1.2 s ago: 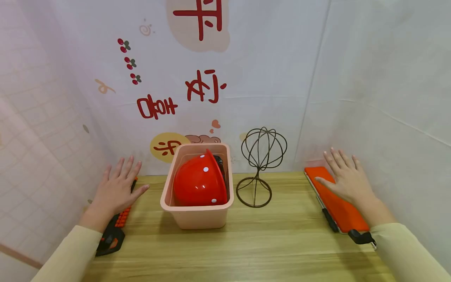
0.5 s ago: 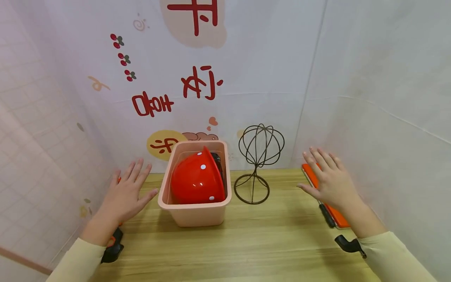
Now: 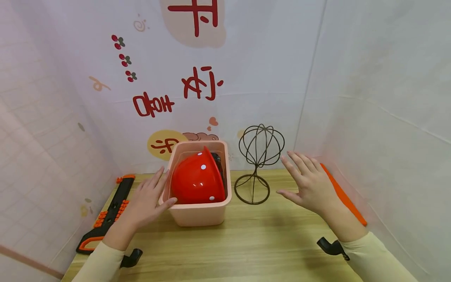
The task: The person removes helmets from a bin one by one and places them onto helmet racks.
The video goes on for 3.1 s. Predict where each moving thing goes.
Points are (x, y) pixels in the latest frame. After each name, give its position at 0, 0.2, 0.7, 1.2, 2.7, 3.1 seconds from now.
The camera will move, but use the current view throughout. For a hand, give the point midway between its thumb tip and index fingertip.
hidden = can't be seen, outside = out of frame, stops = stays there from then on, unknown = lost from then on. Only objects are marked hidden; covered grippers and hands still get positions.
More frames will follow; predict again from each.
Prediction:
right hand: (281, 175) (268, 177) (246, 179) (228, 182) (211, 173) (216, 165)

